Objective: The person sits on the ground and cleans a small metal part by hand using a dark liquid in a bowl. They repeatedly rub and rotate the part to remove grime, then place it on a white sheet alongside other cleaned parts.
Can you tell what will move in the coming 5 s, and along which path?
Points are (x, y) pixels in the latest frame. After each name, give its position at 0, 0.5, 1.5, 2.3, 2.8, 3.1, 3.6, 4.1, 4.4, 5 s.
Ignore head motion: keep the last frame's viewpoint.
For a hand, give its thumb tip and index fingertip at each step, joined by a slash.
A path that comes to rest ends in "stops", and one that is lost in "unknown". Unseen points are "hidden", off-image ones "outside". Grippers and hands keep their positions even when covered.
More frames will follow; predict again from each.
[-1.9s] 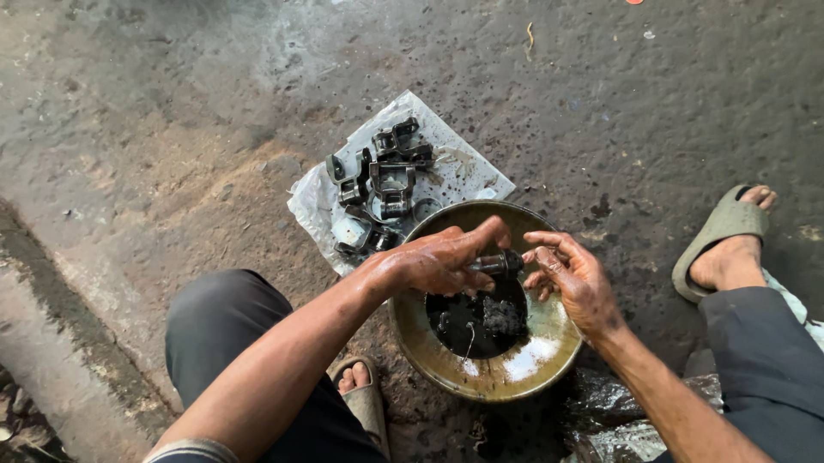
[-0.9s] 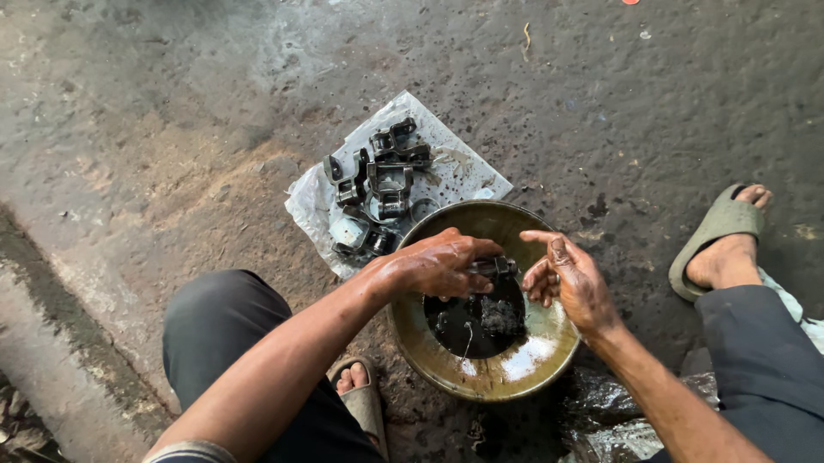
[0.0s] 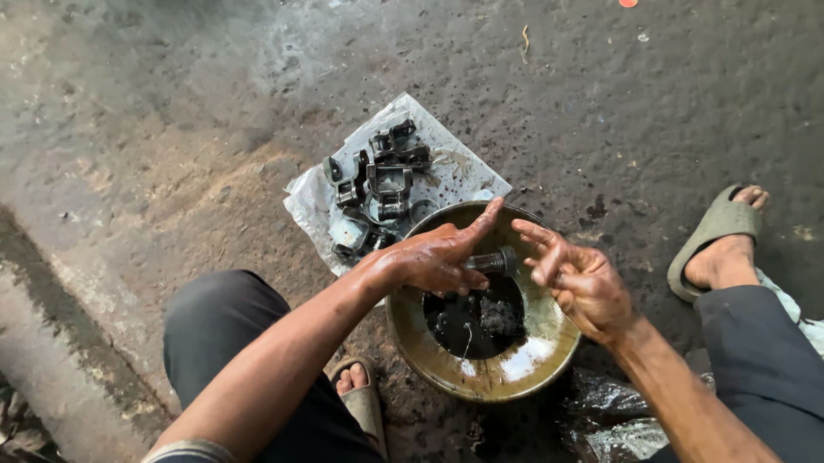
left hand: (481, 282)/(493, 190) (482, 291)/(496, 201) (488, 296)/(503, 198) (490, 293)/(499, 256) (480, 292)/(484, 197) (483, 288)/(498, 220) (493, 269)/(487, 263) (483, 282)/(479, 274) (482, 288)/(479, 275) (481, 294)/(480, 283)
right hand: (548, 273)/(548, 272) (543, 262)/(530, 238) (546, 241)/(527, 241) (537, 251)/(514, 261) (548, 284)/(562, 289) (545, 267)/(537, 263) (543, 260)/(531, 250) (562, 257)/(542, 234) (517, 285)/(525, 237) (516, 280)/(500, 265)

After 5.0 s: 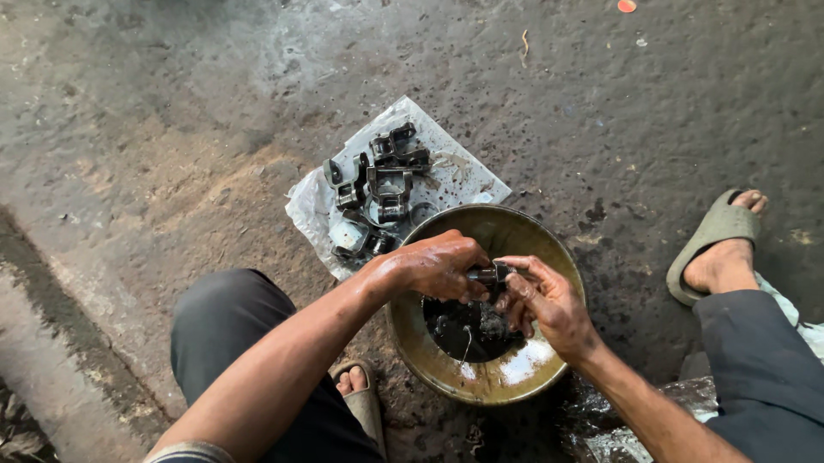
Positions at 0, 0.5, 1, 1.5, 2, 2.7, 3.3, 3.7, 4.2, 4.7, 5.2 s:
left hand: (481, 296)/(479, 285) (483, 295)/(474, 290) (482, 295)/(472, 289) (484, 296)/(472, 290) (482, 292)/(478, 286) (500, 221)/(463, 276) (490, 304)/(484, 289) (489, 297)/(486, 283) (476, 290)/(472, 277) stops
right hand: (515, 282)/(499, 268) (520, 286)/(506, 270) (533, 280)/(523, 256) (516, 298)/(516, 270) (540, 259)/(524, 274) (557, 244)/(530, 259) (550, 243)/(537, 234) (555, 245)/(527, 242) (525, 285)/(519, 270) (533, 288)/(544, 282) (517, 286)/(509, 255)

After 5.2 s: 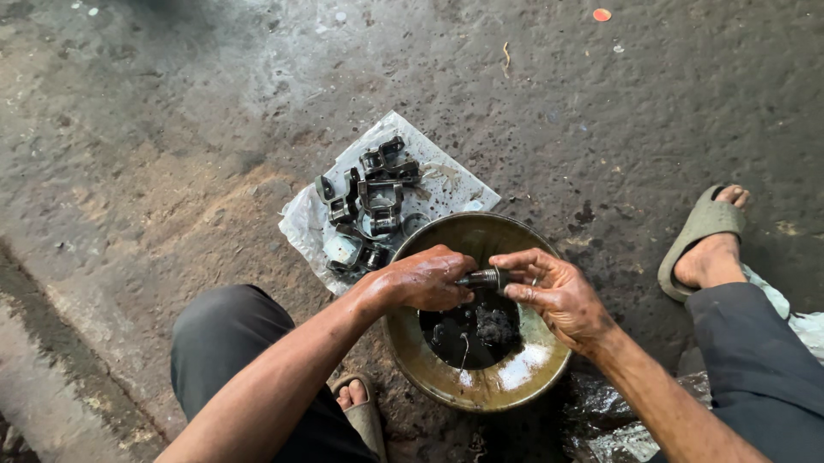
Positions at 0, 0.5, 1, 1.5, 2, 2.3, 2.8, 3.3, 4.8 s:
right hand: (509, 290)/(500, 260) (518, 294)/(518, 255) (510, 294)/(509, 248) (565, 236)/(525, 245) (528, 265)/(512, 250) (504, 279)/(490, 271) (526, 300)/(526, 303) (510, 298)/(504, 266) (541, 277)/(544, 276)

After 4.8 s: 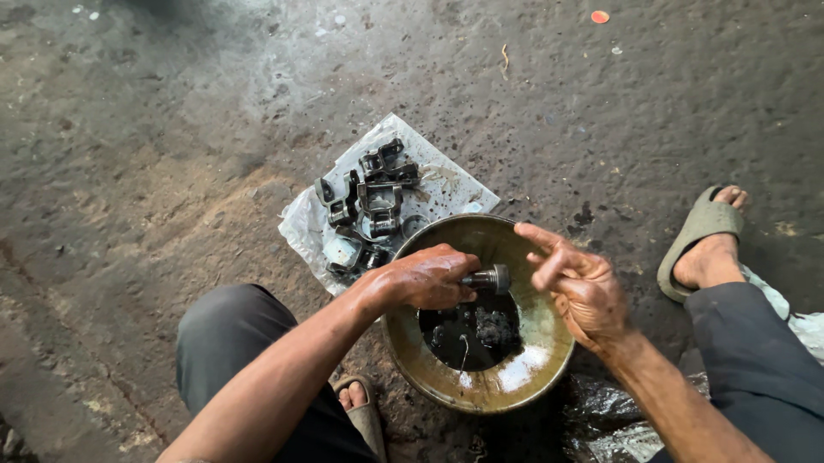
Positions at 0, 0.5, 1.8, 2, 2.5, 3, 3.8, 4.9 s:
right hand: (541, 278)/(544, 276) (544, 281)/(522, 250) (528, 275)/(508, 296) (505, 293)/(497, 318) (516, 298)/(508, 256) (539, 266)/(511, 270) (542, 284)/(543, 279) (545, 257)/(517, 267)

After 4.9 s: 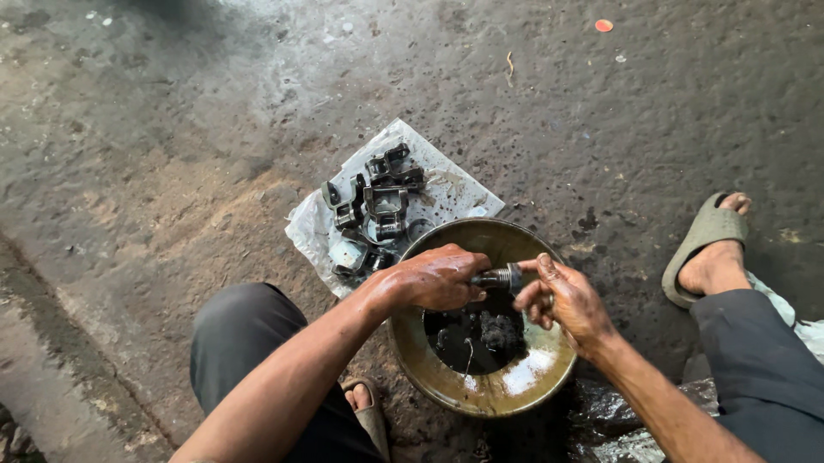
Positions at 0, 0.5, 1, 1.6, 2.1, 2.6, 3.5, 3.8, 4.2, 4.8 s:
large threaded steel bolt with nut: (492, 278) (494, 280) (503, 278) (508, 273) (503, 274) (509, 258) (483, 311) (577, 229) (546, 239) (531, 255)
left hand: (481, 298)/(479, 280) (483, 300)/(481, 281) (490, 297)/(487, 280) (495, 293)/(495, 280) (496, 296)/(502, 274) (509, 283)/(506, 268) (428, 160)/(491, 156) (432, 173)/(475, 165) (436, 183)/(479, 179) (457, 184)/(516, 180)
right hand: (547, 260)/(519, 269) (556, 283)/(537, 255) (535, 279)/(526, 261) (561, 279)/(542, 253) (534, 301)/(533, 248) (544, 267)/(522, 265) (497, 339)/(506, 327) (567, 236)/(574, 263) (547, 257)/(553, 273) (531, 277)/(547, 269)

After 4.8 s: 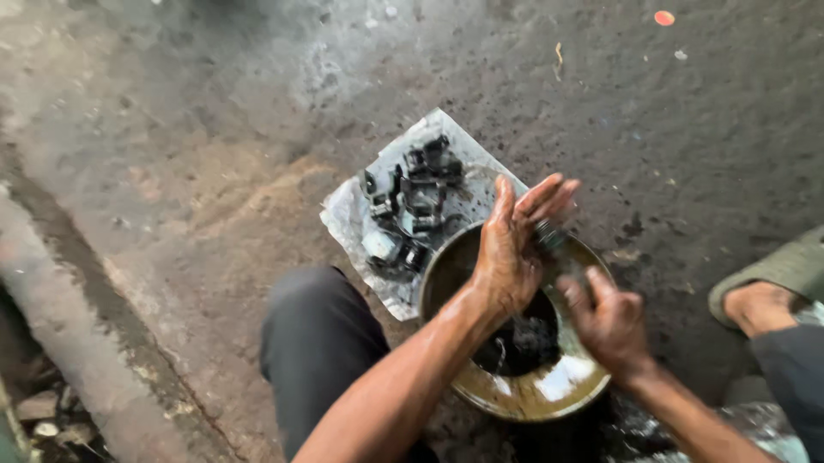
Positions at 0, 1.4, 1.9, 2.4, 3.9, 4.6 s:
large threaded steel bolt with nut: (566, 261) (586, 233) (553, 256) (558, 273) (576, 238) (577, 232)
left hand: (498, 183)/(558, 182) (511, 169)/(549, 164) (489, 168)/(542, 185) (521, 146)/(589, 158) (481, 161)/(525, 162) (590, 261)/(580, 234)
right hand: (566, 284)/(582, 277) (584, 253)/(598, 262) (569, 275)/(571, 290) (577, 289)/(560, 323) (584, 259)/(584, 283) (584, 277)/(580, 273)

